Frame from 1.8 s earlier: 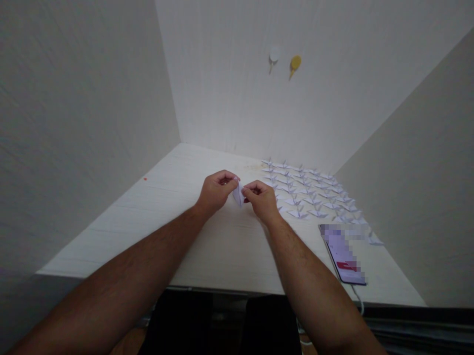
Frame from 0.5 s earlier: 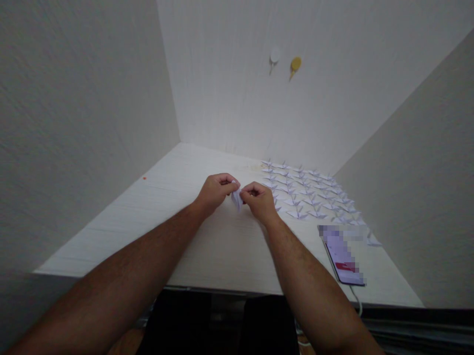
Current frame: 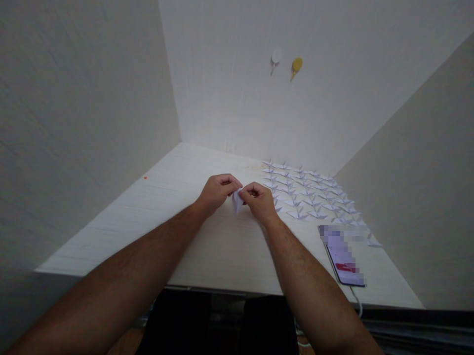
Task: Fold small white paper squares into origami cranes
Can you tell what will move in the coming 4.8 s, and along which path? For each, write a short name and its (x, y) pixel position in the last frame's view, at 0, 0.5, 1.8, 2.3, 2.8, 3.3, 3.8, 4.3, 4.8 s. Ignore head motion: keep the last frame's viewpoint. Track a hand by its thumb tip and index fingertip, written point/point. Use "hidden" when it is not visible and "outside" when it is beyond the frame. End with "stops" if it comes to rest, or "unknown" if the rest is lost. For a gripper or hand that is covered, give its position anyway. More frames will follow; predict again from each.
partly folded white origami paper: (237, 199) (245, 187) stops
right hand: (240, 193)/(242, 195) (250, 183)/(252, 186) (247, 189)/(249, 192) (249, 186)/(249, 186) (251, 187)/(246, 182) (252, 185)/(249, 184) (246, 185)/(247, 185) stops

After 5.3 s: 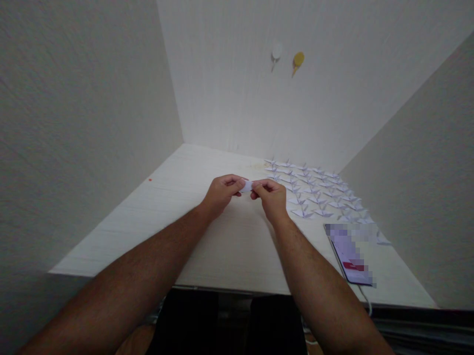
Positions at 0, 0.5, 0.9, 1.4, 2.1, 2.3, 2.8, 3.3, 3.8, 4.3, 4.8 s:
partly folded white origami paper: (247, 186) (249, 186) (250, 184) (250, 184) (250, 186) (250, 186) (252, 184) (252, 182) stops
left hand: (247, 182)/(246, 184) (247, 184)/(245, 185) (248, 188)/(246, 189) (248, 187)/(246, 187) (249, 190)/(246, 191) (249, 189)/(246, 192) (246, 183)/(246, 189) (245, 184)/(242, 187) (245, 184)/(242, 186) (243, 181)/(243, 170) (245, 181)/(242, 177)
right hand: (253, 183)/(252, 186) (256, 180)/(256, 189) (259, 179)/(260, 186) (258, 180)/(259, 187) (258, 181)/(260, 190) (258, 181)/(260, 189) (262, 178)/(264, 186) (264, 178)/(265, 185) (264, 178)/(265, 184) (267, 175)/(267, 183) (263, 178)/(264, 183)

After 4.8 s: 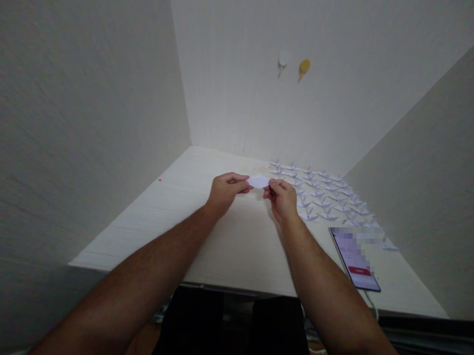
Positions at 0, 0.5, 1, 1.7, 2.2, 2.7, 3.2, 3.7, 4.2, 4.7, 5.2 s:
partly folded white origami paper: (258, 181) (254, 181) (254, 182) (252, 180) (253, 184) (253, 186) (254, 186) (253, 191) stops
left hand: (252, 183)/(248, 179) (246, 181)/(243, 178) (246, 183)/(242, 179) (250, 186)/(248, 179) (252, 190)/(250, 181) (252, 191)/(250, 181) (252, 192)/(251, 183) (251, 194)/(249, 187) stops
right hand: (269, 179)/(269, 185) (266, 181)/(263, 187) (267, 183)/(268, 186) (261, 183)/(263, 179) (259, 186)/(264, 180) (257, 188)/(266, 182) (257, 189)/(259, 181) (255, 193)/(256, 190) (256, 193)/(257, 189) (257, 192)/(257, 192) (256, 194)/(255, 193)

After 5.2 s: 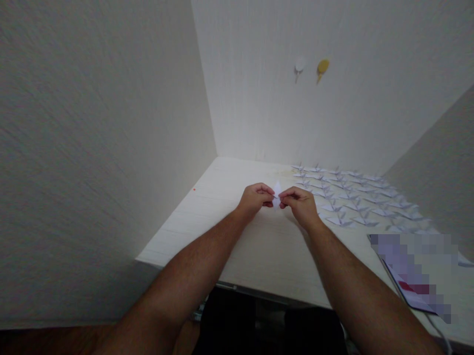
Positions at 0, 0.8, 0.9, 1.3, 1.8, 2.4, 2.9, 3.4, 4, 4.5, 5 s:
partly folded white origami paper: (277, 195) (278, 194) (278, 194) (276, 188) (276, 189) (276, 190) (277, 189) (276, 190) (277, 191) (276, 182) (276, 183)
right hand: (283, 198)/(282, 197) (284, 198)/(281, 196) (283, 197)/(279, 196) (281, 193)/(282, 191) (280, 193)/(279, 195) (280, 194)/(280, 197) (279, 194)/(279, 196) (278, 194)/(280, 197) (279, 193)/(282, 198) (289, 189)/(285, 183) (288, 187)/(288, 190)

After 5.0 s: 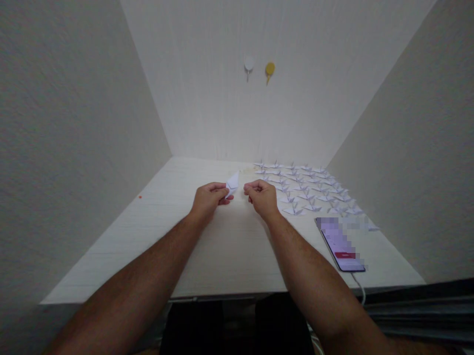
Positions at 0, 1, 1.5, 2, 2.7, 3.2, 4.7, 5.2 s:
partly folded white origami paper: (233, 183) (238, 192) (235, 189) (234, 190) (235, 188) (236, 191) stops
left hand: (232, 190)/(228, 187) (238, 195)/(233, 193) (234, 194)/(230, 191) (234, 193)/(229, 190) (234, 193)/(229, 191) (236, 194)/(232, 192) (239, 197)/(236, 193) (231, 199)/(237, 192)
right hand: (245, 186)/(245, 189) (244, 187)/(245, 191) (241, 190)/(242, 188) (240, 194)/(237, 187) (239, 192)/(241, 193) (238, 194)/(238, 193) (239, 195)/(242, 197) (240, 197)/(243, 199)

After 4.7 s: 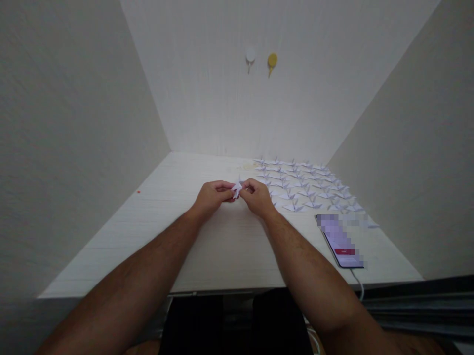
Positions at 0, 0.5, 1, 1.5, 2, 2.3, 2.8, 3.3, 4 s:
left hand: (240, 193)/(237, 189) (232, 195)/(237, 188) (235, 188)/(236, 187) (235, 185)/(232, 186) (237, 188)/(233, 190) (231, 185)/(229, 188) (230, 188)/(231, 187) (235, 188)/(233, 183) (231, 189)/(233, 181)
right hand: (239, 191)/(243, 193) (241, 193)/(243, 195) (240, 190)/(240, 193) (241, 189)/(236, 188) (239, 190)/(236, 189) (235, 188)/(238, 188) (240, 187)/(241, 192) (238, 188)/(234, 187) (240, 187)/(238, 181)

